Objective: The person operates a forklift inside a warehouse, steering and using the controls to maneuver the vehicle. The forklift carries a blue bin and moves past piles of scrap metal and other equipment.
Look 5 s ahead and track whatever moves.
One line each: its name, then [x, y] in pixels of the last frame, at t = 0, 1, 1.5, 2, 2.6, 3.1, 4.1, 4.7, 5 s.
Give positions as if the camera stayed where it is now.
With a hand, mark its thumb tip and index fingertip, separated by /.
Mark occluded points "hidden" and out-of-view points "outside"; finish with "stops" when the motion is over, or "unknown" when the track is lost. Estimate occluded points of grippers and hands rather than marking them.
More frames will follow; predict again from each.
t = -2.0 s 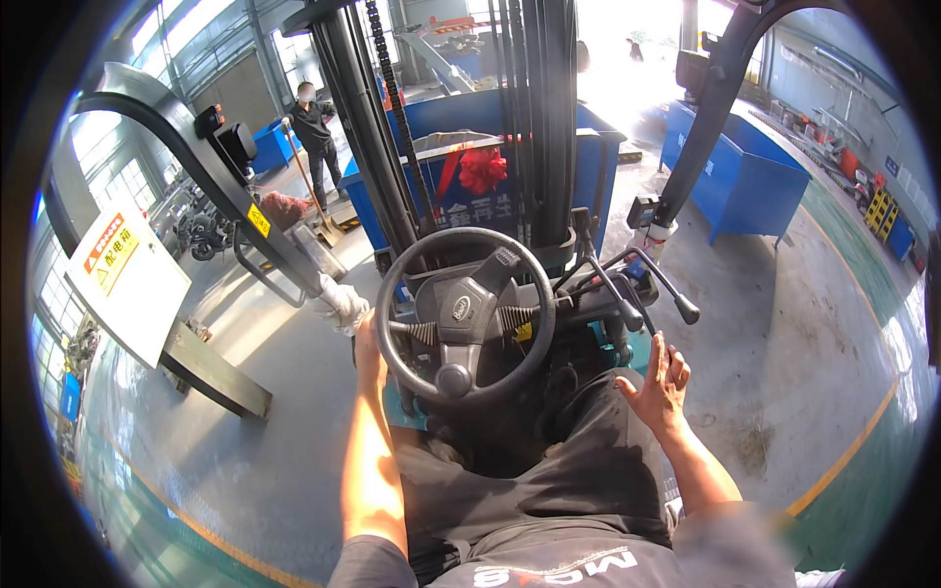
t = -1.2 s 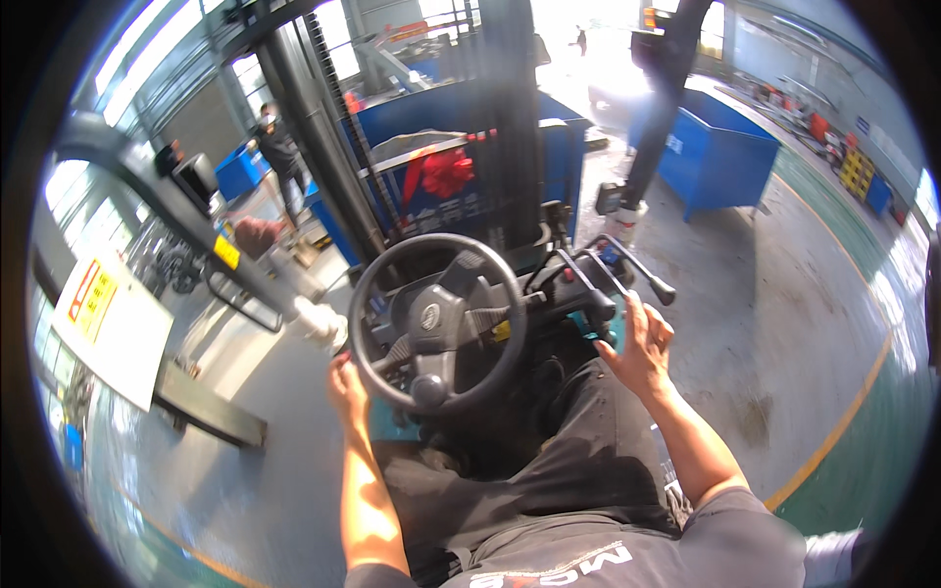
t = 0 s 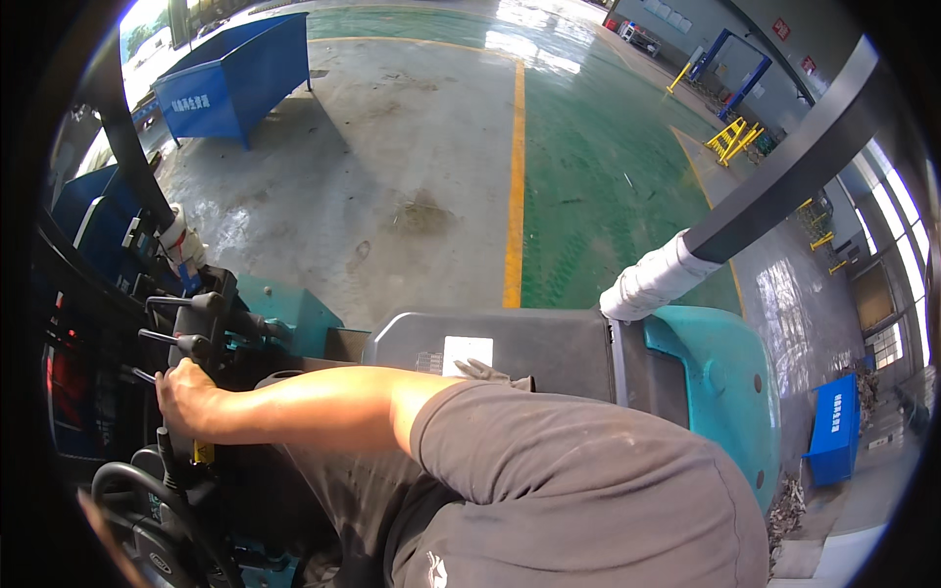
black steering wheel: [162, 541] [159, 535] [168, 539] [169, 534] [171, 523] [180, 496] [191, 512] [142, 343] [141, 356]
blue metal bin with sacks: [81, 287] [82, 298] [63, 322] [62, 322] [61, 326] [54, 355] hidden hidden hidden
black hydraulic control lever: [174, 385] [178, 374] [186, 367] [188, 361] [191, 359] [200, 351] [196, 252] [214, 127] [214, 127]
left hand: [92, 478]/[105, 488] [188, 524]/[189, 533] outside outside outside outside outside [192, 355]/[207, 397] [161, 253]/[166, 287]
right hand: [171, 399]/[168, 372] [179, 386]/[170, 362] [185, 375]/[178, 353] [186, 369]/[179, 350] [190, 370]/[174, 342] [199, 359]/[183, 337] [194, 282]/[172, 258] outside [244, 83]/[235, 73]

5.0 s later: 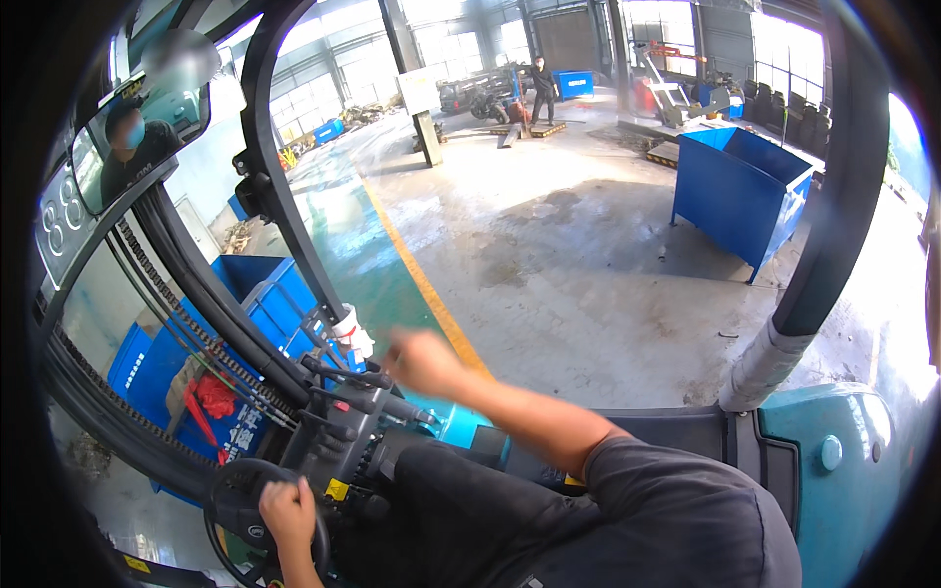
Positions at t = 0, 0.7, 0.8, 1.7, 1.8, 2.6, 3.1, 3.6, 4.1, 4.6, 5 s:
black steering wheel: [265, 529] [258, 536] [266, 534] [277, 532] [280, 533] [292, 503] [273, 456] [256, 462] [245, 467] [226, 447] [210, 444]
blue metal bin with sacks: [213, 367] [188, 399] [189, 398] [212, 359] [202, 374] [185, 402] [199, 356] [223, 328] [187, 397] [166, 399] [154, 406]
black hydraulic control lever: [338, 432] [341, 433] [343, 430] [352, 425] [361, 428] [380, 385] [360, 356] [303, 373] [287, 394] [252, 372] [193, 360]
left hand: [297, 480]/[295, 500] [317, 519]/[314, 538] [289, 473]/[284, 486] [224, 458]/[220, 470] [217, 516]/[220, 530] [241, 504]/[243, 515] [245, 417]/[244, 430] unknown
right hand: [391, 362]/[387, 339] [342, 432]/[345, 431] [342, 433]/[346, 432] [344, 435]/[348, 435] [355, 438]/[359, 439] [375, 392]/[382, 382] [357, 371]/[360, 365] [300, 386]/[303, 388] [285, 407]/[288, 398] [250, 385]/[247, 378] [207, 373]/[204, 376]

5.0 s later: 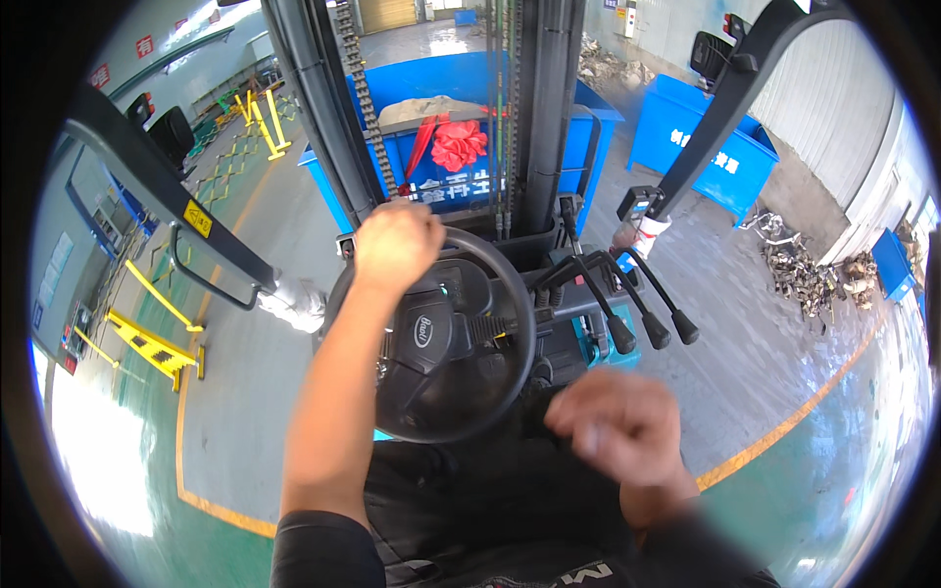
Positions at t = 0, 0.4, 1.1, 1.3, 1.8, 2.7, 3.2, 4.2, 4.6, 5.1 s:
black steering wheel: [429, 335] [397, 208] [408, 120] [403, 109] [392, 82] [413, 48] [412, 40] [394, 30] stops
blue metal bin with sacks: [459, 135] [428, 84] [419, 50] [413, 46] [404, 35] [410, 25] [407, 21] stops
left hand: [431, 222]/[418, 232] [348, 177]/[340, 186] [398, 84]/[394, 88] [407, 73]/[404, 76] [393, 58]/[390, 60] [399, 44]/[398, 46] [405, 31]/[404, 33] [392, 23]/[391, 24] stops
right hand: [572, 443]/[563, 427] [400, 246]/[382, 250] [404, 83]/[393, 83] [411, 81]/[406, 79] [448, 76]/[450, 69] [451, 50]/[453, 46] [445, 39]/[446, 36] [416, 28]/[418, 26] [414, 26]/[415, 25] [408, 29]/[410, 28]

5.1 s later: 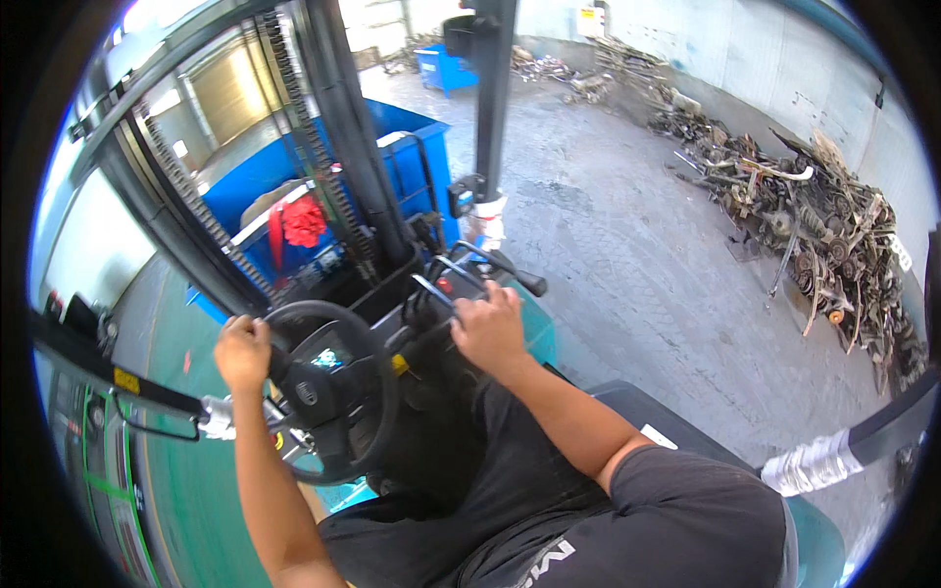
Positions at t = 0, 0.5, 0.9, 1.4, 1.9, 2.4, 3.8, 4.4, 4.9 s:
black steering wheel: [319, 392] [260, 229] [243, 174] [246, 128] [250, 102] [251, 118] [229, 120] stops
blue metal bin with sacks: [312, 198] [291, 138] [270, 102] [265, 84] [267, 69] [250, 88] [244, 92] stops
left hand: [257, 319]/[253, 335] [244, 188]/[240, 196] [234, 145]/[230, 150] [266, 113]/[263, 116] [265, 101]/[261, 103] [268, 97]/[267, 100] [227, 126]/[225, 128] [223, 124]/[221, 125] [216, 119]/[214, 122]
right hand: [456, 320]/[463, 304] [328, 187]/[333, 183] [298, 138]/[304, 135] [291, 114]/[295, 112] [289, 95]/[293, 94] [291, 100]/[294, 98] [257, 111]/[260, 110] stops

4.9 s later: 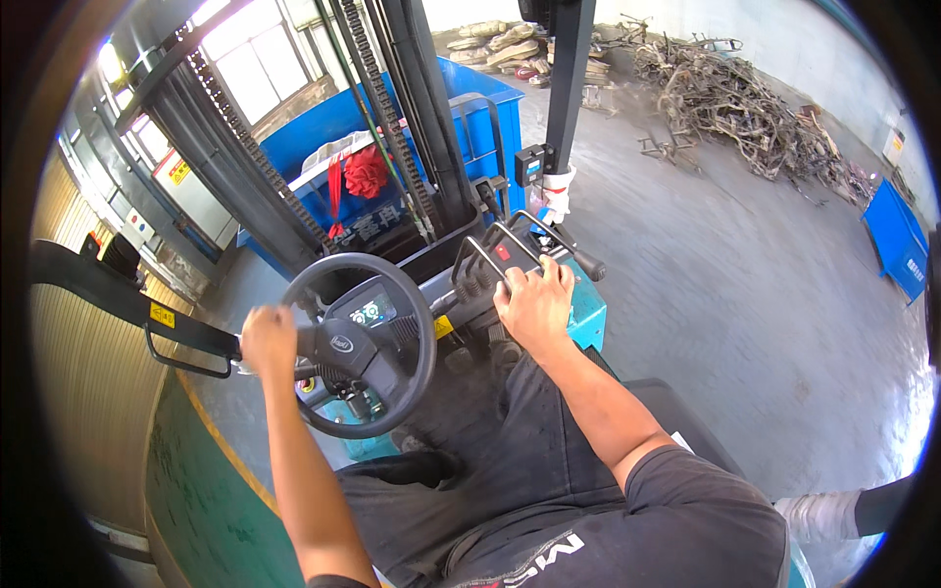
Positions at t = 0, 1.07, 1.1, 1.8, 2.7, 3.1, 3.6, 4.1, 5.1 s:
black steering wheel: [353, 345] [298, 423] [295, 421] [278, 360] [246, 364] [238, 383] [260, 382] [254, 387] [219, 414]
blue metal bin with sacks: [375, 159] [322, 222] [320, 222] [305, 196] [273, 203] [260, 226] [236, 249] [239, 257] [239, 257]
black hydraulic control lever: [513, 291] [513, 291] [513, 291] [513, 291] [350, 316] [339, 367] [315, 417] stops
black hydraulic control lever: [553, 275] [553, 275] [553, 275] [553, 275] [553, 275] [553, 275] [389, 339] [334, 365] [271, 455]
left hand: [283, 307]/[278, 322] [363, 452]/[354, 461] [364, 448]/[355, 456] [248, 300]/[250, 299] [215, 309]/[215, 312] [202, 363]/[202, 355] [210, 380]/[211, 365] [206, 386]/[208, 375] [190, 394]/[188, 394]
right hand: [504, 283]/[518, 283] [462, 372]/[472, 364] [458, 376]/[469, 367] [381, 353]/[386, 344] [329, 305]/[339, 303] [329, 367]/[340, 348] [284, 359]/[304, 335] [279, 369]/[298, 348] [298, 408]/[304, 396]

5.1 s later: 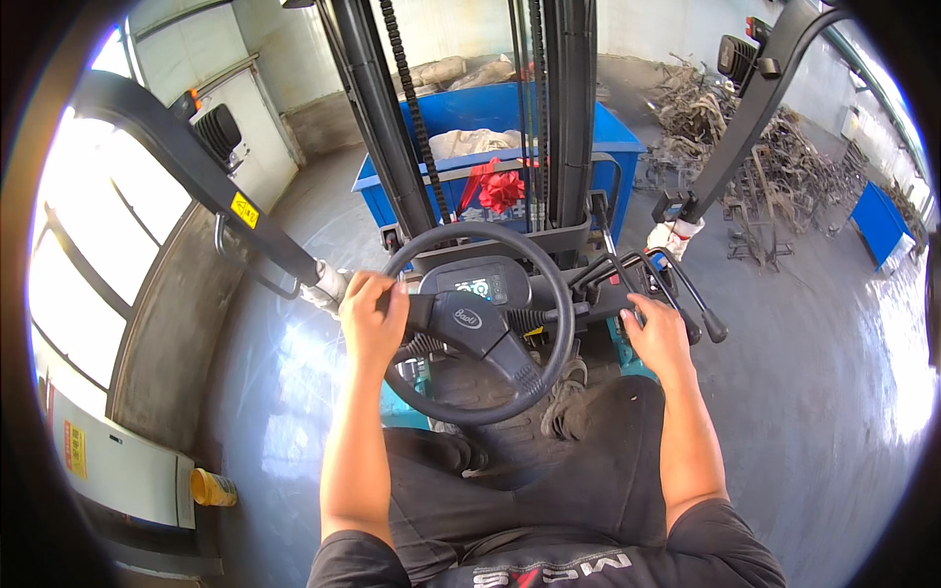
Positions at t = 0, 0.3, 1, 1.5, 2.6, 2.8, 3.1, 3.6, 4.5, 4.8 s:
black steering wheel: [472, 323] [478, 326] [469, 330] [456, 327] [412, 328] [419, 337] [365, 324] [374, 313] [312, 309] [322, 308]
black hydraulic control lever: [647, 319] [650, 320] [651, 332] [652, 324] [607, 335] [600, 349] [553, 359] [507, 366] [464, 374] [467, 367]
left hand: [404, 286]/[396, 287] [424, 368]/[416, 372] [534, 408]/[528, 406] [435, 218]/[425, 235] [520, 316]/[511, 314] [425, 255]/[420, 261] [288, 328]/[287, 314] [275, 281]/[293, 273] [287, 327]/[283, 332] [363, 253]/[364, 258]
right hand: [627, 311]/[633, 297] [628, 311]/[633, 298] [624, 325]/[630, 314] [622, 314]/[628, 306] [599, 327]/[591, 325] [586, 340]/[575, 335] [534, 342]/[525, 339] [489, 357]/[486, 350] [447, 364]/[446, 361] [448, 357]/[448, 355]

